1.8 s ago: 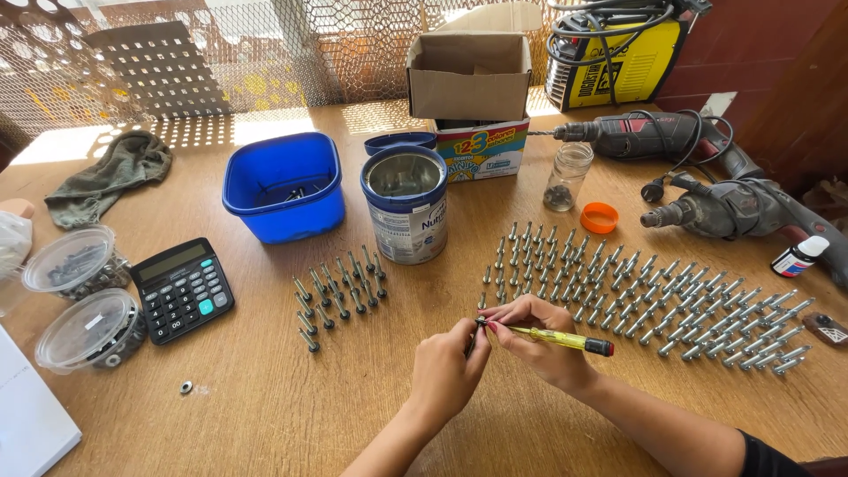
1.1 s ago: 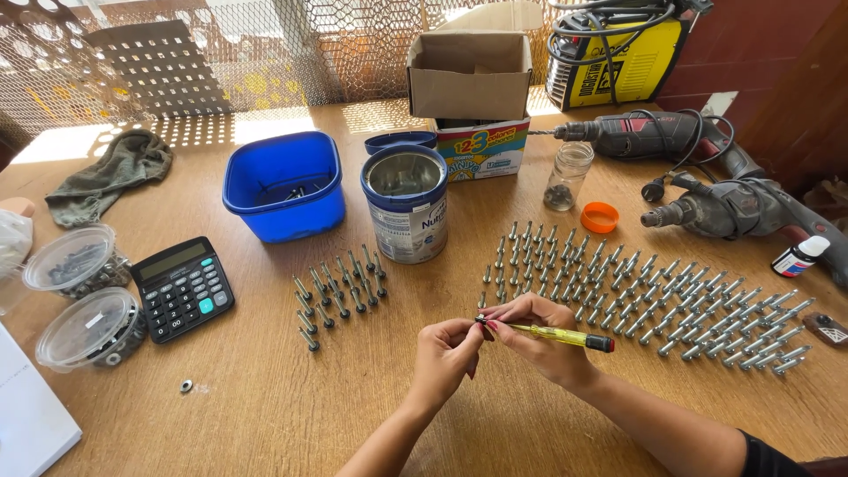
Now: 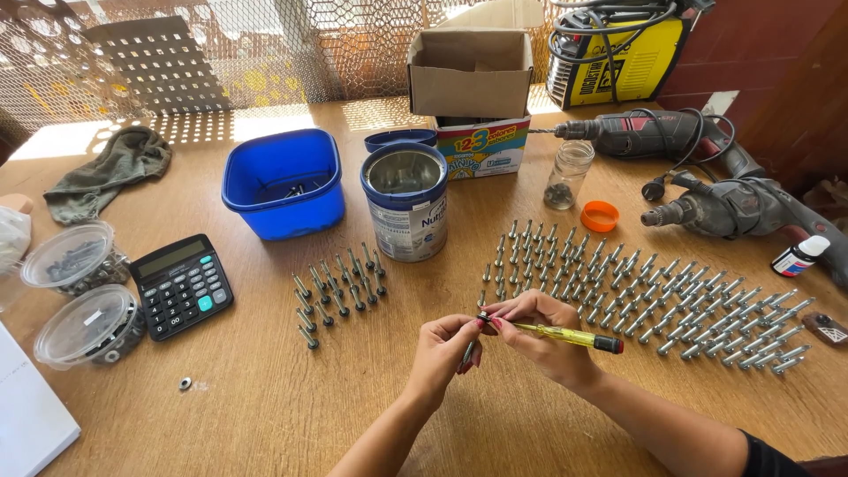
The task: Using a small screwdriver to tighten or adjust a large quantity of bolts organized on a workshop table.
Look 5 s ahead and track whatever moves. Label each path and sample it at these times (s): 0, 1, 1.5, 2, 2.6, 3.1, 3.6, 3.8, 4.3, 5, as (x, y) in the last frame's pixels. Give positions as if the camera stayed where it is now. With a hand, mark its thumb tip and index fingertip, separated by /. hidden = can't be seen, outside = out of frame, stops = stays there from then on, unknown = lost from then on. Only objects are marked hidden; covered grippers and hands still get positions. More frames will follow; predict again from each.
left hand: (480, 320)/(494, 331) (483, 325)/(485, 338) (485, 331)/(483, 347) (478, 319)/(486, 333) (484, 329)/(480, 343) (481, 322)/(483, 335) (475, 318)/(482, 332) (476, 319)/(482, 330) (484, 326)/(480, 337) (476, 322)/(494, 342)

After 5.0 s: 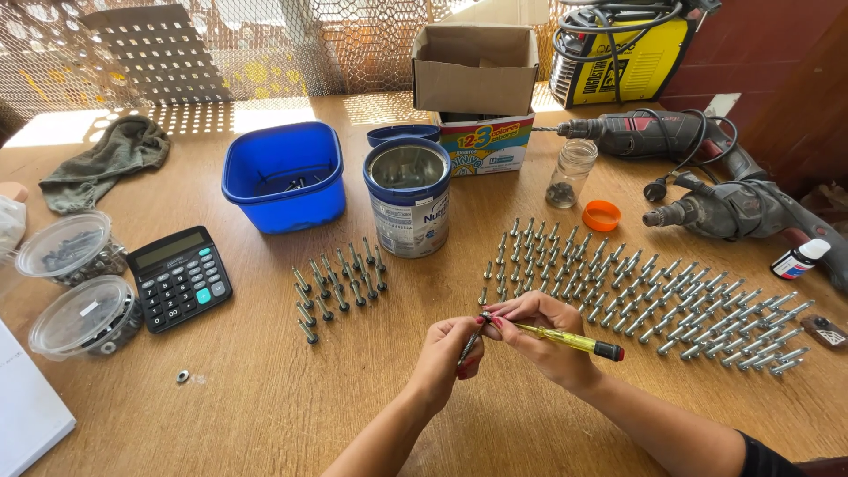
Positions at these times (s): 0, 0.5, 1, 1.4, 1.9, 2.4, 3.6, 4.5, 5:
left hand: (479, 320)/(496, 340) (481, 317)/(493, 334) (484, 322)/(494, 335) (489, 323)/(489, 347) (489, 328)/(482, 356) (484, 324)/(495, 334) (489, 329)/(492, 340) (483, 318)/(498, 331) (485, 318)/(498, 330)

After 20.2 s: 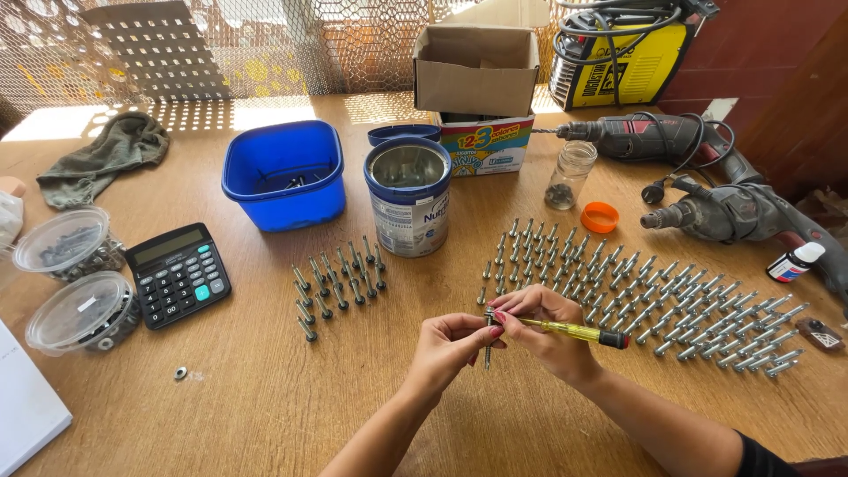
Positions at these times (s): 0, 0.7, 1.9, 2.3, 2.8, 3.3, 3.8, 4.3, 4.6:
small yellow screwdriver: (570, 329) (571, 327) (572, 326) (572, 328) (570, 325) (571, 328) (581, 299) (533, 333) (530, 337)
steel bolt with washer: (489, 341) (485, 339) (487, 338) (488, 339) (487, 339) (486, 339) (481, 329) (471, 311) (474, 315)
left hand: (500, 329)/(500, 330) (491, 325)/(502, 326) (491, 324)/(506, 319) (500, 329)/(505, 326) (493, 323)/(508, 327) (498, 330)/(501, 329) (489, 316)/(501, 320) (471, 306)/(481, 300) (475, 310)/(483, 302)
right hand: (500, 322)/(511, 320) (502, 321)/(514, 319) (506, 317)/(517, 317) (504, 320)/(516, 319) (504, 318)/(514, 316) (501, 323)/(511, 320) (527, 290)/(521, 281) (485, 329)/(471, 322) (481, 334)/(468, 332)

